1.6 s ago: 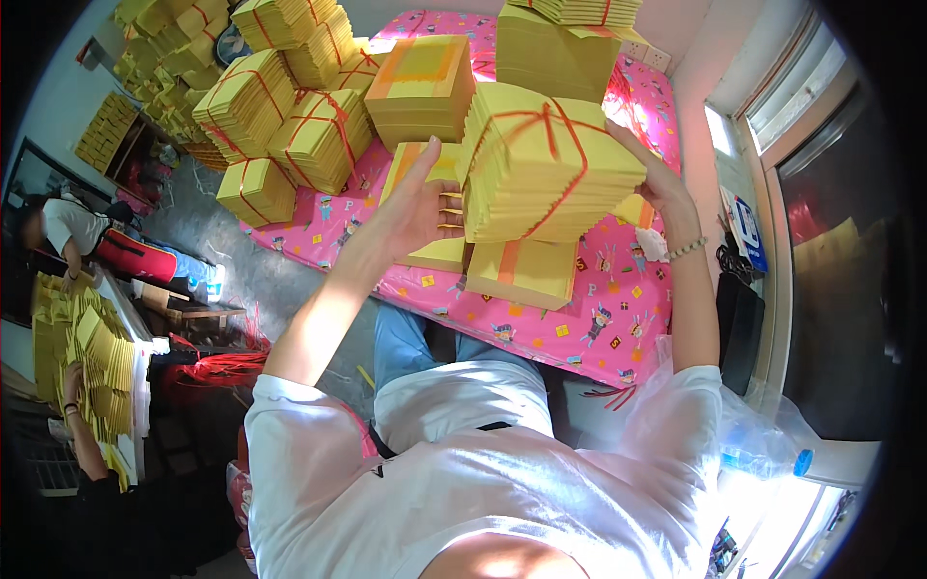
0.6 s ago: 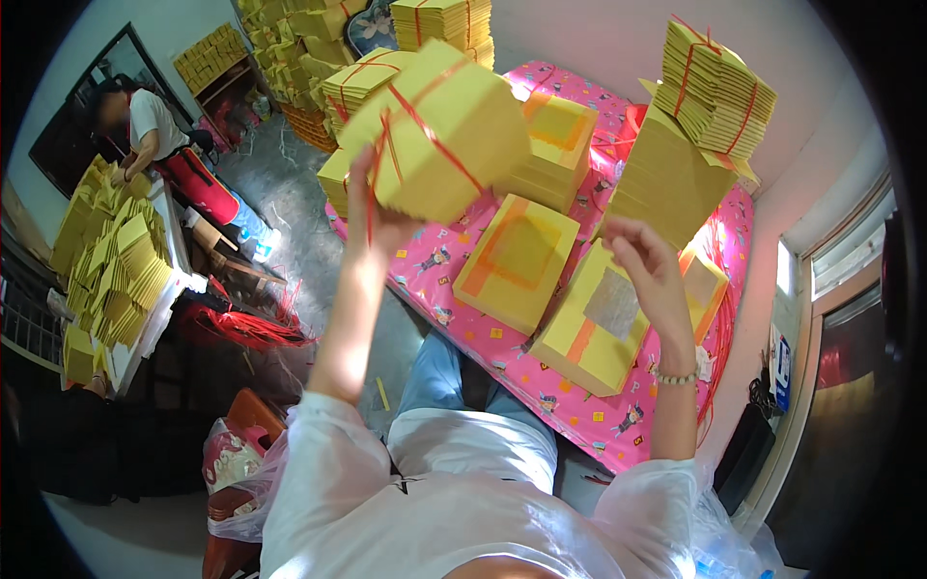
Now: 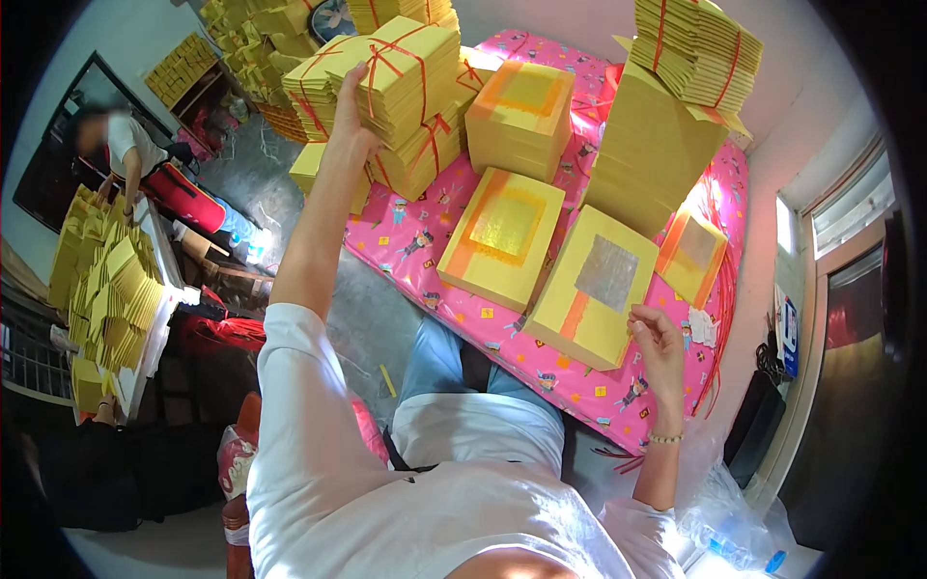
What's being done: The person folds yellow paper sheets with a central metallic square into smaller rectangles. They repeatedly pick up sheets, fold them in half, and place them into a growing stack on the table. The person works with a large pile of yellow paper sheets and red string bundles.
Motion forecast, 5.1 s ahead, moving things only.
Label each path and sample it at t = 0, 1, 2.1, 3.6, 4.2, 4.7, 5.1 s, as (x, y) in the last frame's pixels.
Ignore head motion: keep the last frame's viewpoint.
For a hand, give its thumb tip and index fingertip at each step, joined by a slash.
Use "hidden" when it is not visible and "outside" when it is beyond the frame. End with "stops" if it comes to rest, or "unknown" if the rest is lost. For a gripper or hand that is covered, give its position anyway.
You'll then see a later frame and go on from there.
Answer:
yellow paper bundle tied with red string: (408, 80) (398, 97) (392, 88) stops
yellow paper with silver square: (597, 282) (597, 282) (598, 279) (612, 281) stops
left hand: (365, 62)/(384, 71) (353, 66)/(377, 82) (558, 331)/(558, 322) (584, 295)/(596, 276) (609, 285)/(611, 255) (616, 258)/(620, 257) (618, 257)/(622, 255)
right hand: (637, 325)/(636, 310) (631, 339)/(635, 323) (606, 343)/(610, 342) (621, 317)/(646, 268) (624, 290)/(637, 266) (642, 265)/(636, 257) (640, 264)/(635, 256)

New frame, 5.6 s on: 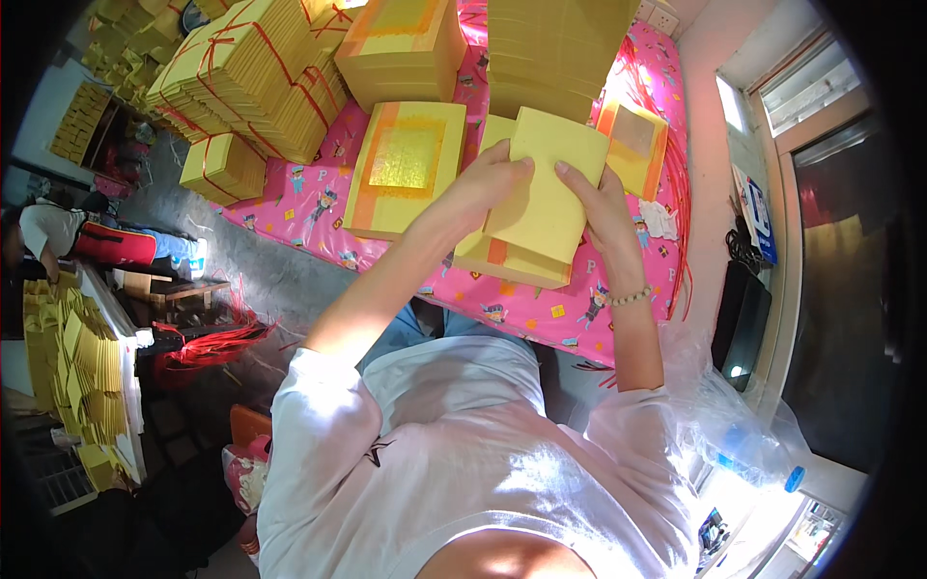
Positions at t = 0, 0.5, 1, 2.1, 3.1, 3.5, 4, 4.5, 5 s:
yellow paper with silver square: (547, 184) (561, 191) (567, 204) (554, 225) (562, 206) (581, 237) (593, 262) (631, 255) (650, 251)
left hand: (537, 160)/(541, 152) (528, 197)/(523, 172) (524, 205)/(525, 178) (523, 195)/(526, 177) (513, 179)/(515, 163) (526, 209)/(528, 188) (546, 231)/(552, 210) (497, 241)/(500, 215) (480, 265)/(494, 240)
right hand: (560, 166)/(561, 152) (557, 206)/(566, 180) (556, 215)/(556, 195) (570, 212)/(558, 212) (549, 247)/(542, 259) (574, 238)/(565, 241) (601, 241)/(593, 239) (651, 276)/(658, 272) (564, 278)/(581, 248)

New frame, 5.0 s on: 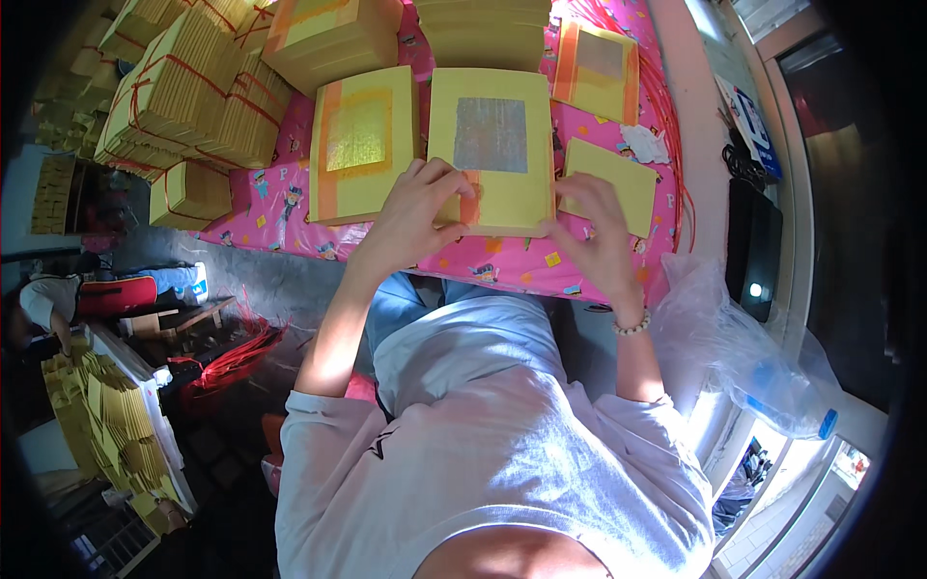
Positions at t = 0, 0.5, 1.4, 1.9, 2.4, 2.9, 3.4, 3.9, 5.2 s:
yellow paper with silver square: (491, 146) (491, 144) (490, 137) (529, 139) (527, 150) (515, 150) (513, 151) (531, 159) (523, 167)
left hand: (458, 227)/(465, 198) (463, 219)/(453, 209) (481, 209)/(482, 181) (478, 194)/(479, 177) (501, 169)/(481, 113) (502, 135)/(503, 114) (504, 133)/(509, 119) (506, 151)/(502, 118) (502, 146)/(504, 123)
right hand: (550, 224)/(562, 188) (522, 222)/(525, 212) (519, 203)/(526, 191) (530, 187)/(553, 115) (521, 172)/(529, 132) (531, 132)/(527, 118) (532, 131)/(527, 117) (533, 165)/(549, 119) (551, 141)/(542, 123)

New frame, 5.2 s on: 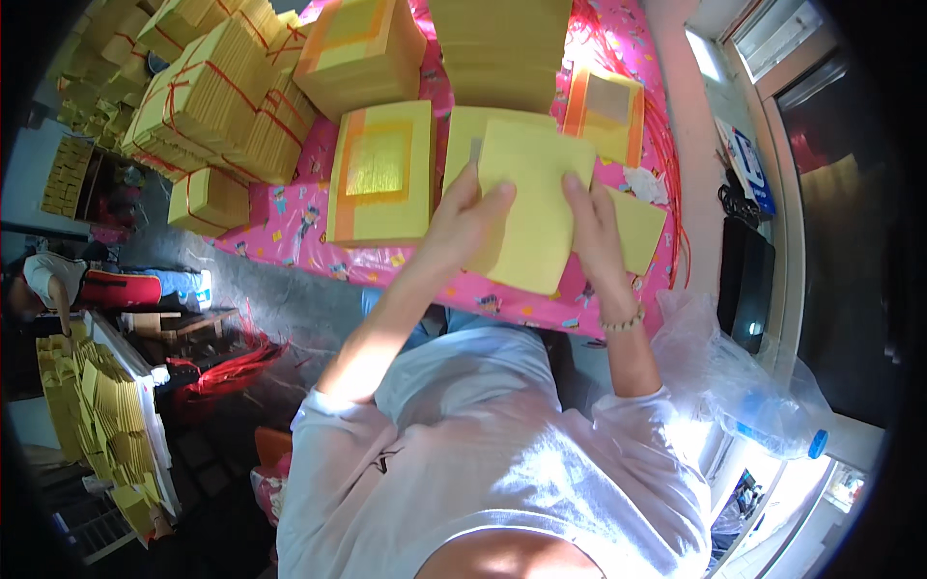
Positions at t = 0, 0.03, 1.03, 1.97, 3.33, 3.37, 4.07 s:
yellow paper with silver square: (530, 204) (526, 204) (530, 222) (550, 208) (631, 220) stops
yellow paper with silver square: (465, 140) (465, 140) (465, 140) (465, 140) (465, 140) (465, 140) (503, 183)
left hand: (512, 184)/(515, 162) (512, 180)/(515, 161) (507, 195)/(513, 174) (509, 189)/(509, 165) (468, 261)/(477, 232) stops
right hand: (557, 181)/(550, 164) (560, 174)/(548, 162) (544, 220)/(532, 236) (540, 267)/(533, 255) (577, 259)/(594, 235) (561, 264)/(576, 239) (538, 252)/(543, 249)

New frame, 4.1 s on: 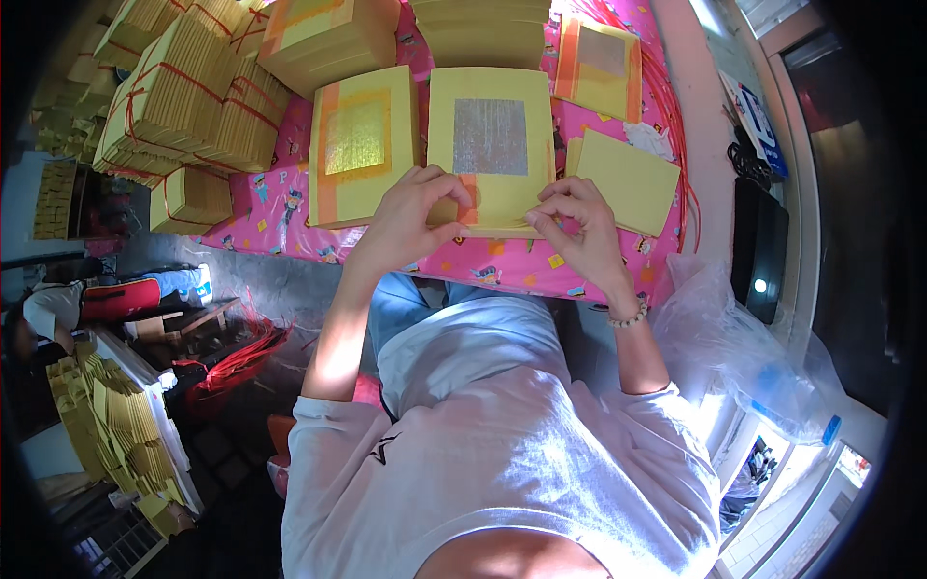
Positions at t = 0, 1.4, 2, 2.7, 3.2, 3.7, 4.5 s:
yellow paper with silver square: (491, 148) (522, 168) (512, 169) (525, 168) (527, 178) (513, 175) (516, 182)
left hand: (457, 231)/(460, 203) (498, 186)/(452, 127) (498, 152)/(498, 123) (499, 158)/(497, 127) (498, 174)/(487, 154) (494, 150)/(492, 128) (496, 158)/(494, 132)
right hand: (535, 218)/(541, 215) (518, 190)/(529, 145) (525, 165)/(526, 138) (526, 177)/(542, 130) (532, 194)/(538, 152) (530, 158)/(525, 141) (544, 150)/(529, 147)

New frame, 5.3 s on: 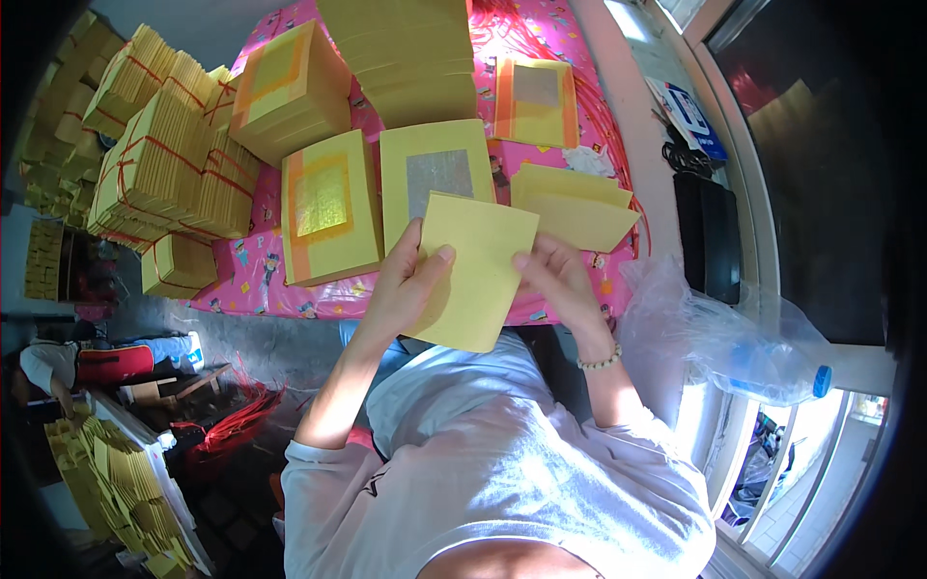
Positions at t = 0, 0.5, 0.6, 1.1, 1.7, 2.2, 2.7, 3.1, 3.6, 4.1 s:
yellow paper with silver square: (469, 271) (513, 254) (524, 247) (563, 220) (563, 199) (562, 212) (560, 212) (560, 212) (560, 214) (553, 206)
left hand: (452, 250)/(454, 226) (497, 232)/(496, 213) (511, 225)/(509, 207) (552, 196)/(543, 178) (569, 179)/(567, 166) (564, 208)/(554, 177) (549, 208)/(547, 178) (545, 208)/(545, 178) (534, 201)/(540, 170) (425, 280)/(422, 245)
right hand: (519, 248)/(507, 246) (540, 269)/(529, 263) (544, 279)/(532, 276) (564, 269)/(553, 261) (614, 218)/(587, 217) (598, 228)/(593, 227) (594, 230)/(595, 225) (543, 236)/(558, 213) (530, 238)/(545, 214) (497, 266)/(501, 236)

